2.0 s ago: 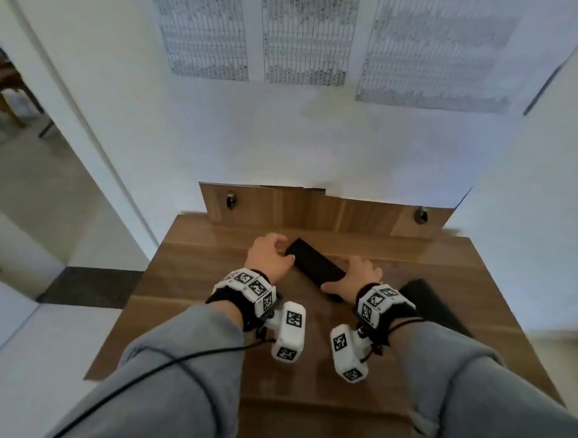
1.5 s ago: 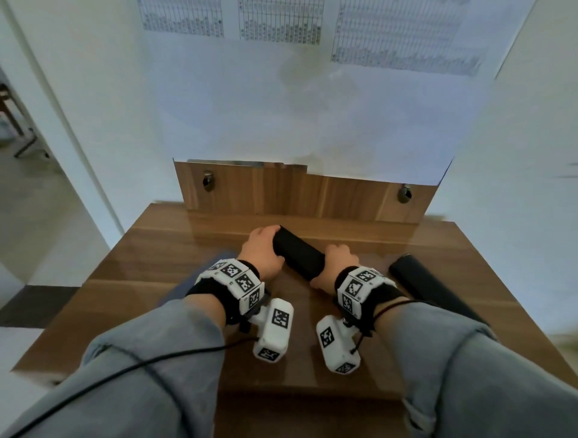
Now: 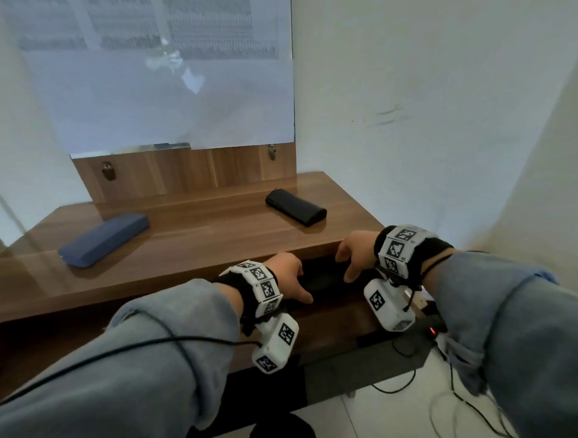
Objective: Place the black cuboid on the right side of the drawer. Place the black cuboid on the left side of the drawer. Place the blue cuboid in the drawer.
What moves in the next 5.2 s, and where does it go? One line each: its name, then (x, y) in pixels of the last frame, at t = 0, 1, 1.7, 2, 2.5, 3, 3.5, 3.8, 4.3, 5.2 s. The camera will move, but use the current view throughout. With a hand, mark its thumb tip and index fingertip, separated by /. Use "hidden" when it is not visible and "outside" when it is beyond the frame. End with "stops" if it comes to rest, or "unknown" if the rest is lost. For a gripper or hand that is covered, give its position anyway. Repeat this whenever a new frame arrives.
black cuboid case: (295, 207) (295, 207) (293, 212) (293, 234) (321, 269) (331, 305) (330, 319) (327, 320) (318, 295) hidden
blue cuboid case: (104, 239) (104, 239) (104, 239) (104, 239) (104, 239) (104, 239) (104, 239) (104, 239) (104, 239) (115, 230)
left hand: (313, 298)/(300, 279) (314, 280)/(310, 272) (280, 234)/(269, 211) (276, 249)/(264, 219) (296, 292)/(293, 265) (314, 329)/(299, 297) (306, 320)/(294, 306) (308, 315)/(292, 313) (304, 302)/(294, 300) (112, 245)/(86, 231)
right hand: (346, 279)/(337, 258) (312, 220)/(317, 223) (301, 232)/(314, 223) (321, 254)/(321, 243) (364, 281)/(342, 260) (368, 300)/(345, 278) (359, 297)/(355, 296) (349, 322)/(351, 319) (346, 300)/(342, 296) (139, 235)/(134, 230)

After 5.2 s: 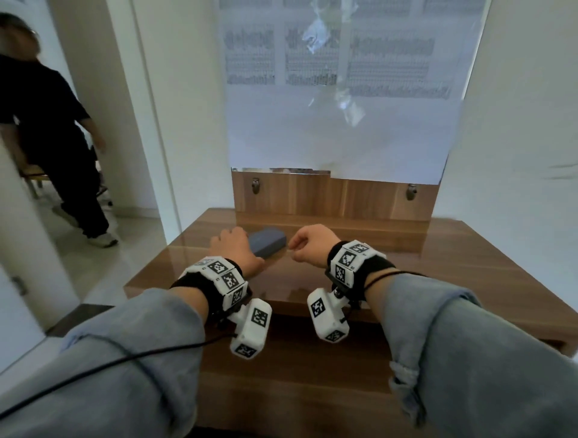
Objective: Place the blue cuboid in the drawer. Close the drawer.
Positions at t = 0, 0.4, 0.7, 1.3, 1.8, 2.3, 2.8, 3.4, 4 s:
blue cuboid case: (260, 243) (255, 245) (270, 253) (382, 304) (483, 381) (501, 411) (525, 424) outside hidden
wooden drawer with black front: (294, 393) (294, 393) (294, 393) (294, 393) (294, 393) (294, 393) (294, 393) (294, 393) (327, 379)
left hand: (264, 259)/(244, 240) (254, 263)/(236, 252) (259, 274)/(247, 256) (371, 322)/(362, 287) (472, 397)/(451, 358) (487, 434)/(456, 390) (492, 426)/(467, 399) (446, 406)/(422, 382) outside/(329, 354)
right hand: (293, 257)/(287, 251) (276, 252)/(270, 231) (295, 257)/(284, 230) (405, 324)/(382, 285) (519, 407)/(474, 354) (525, 412)/(485, 372) (537, 415)/(501, 376) (461, 437)/(440, 399) outside/(373, 421)

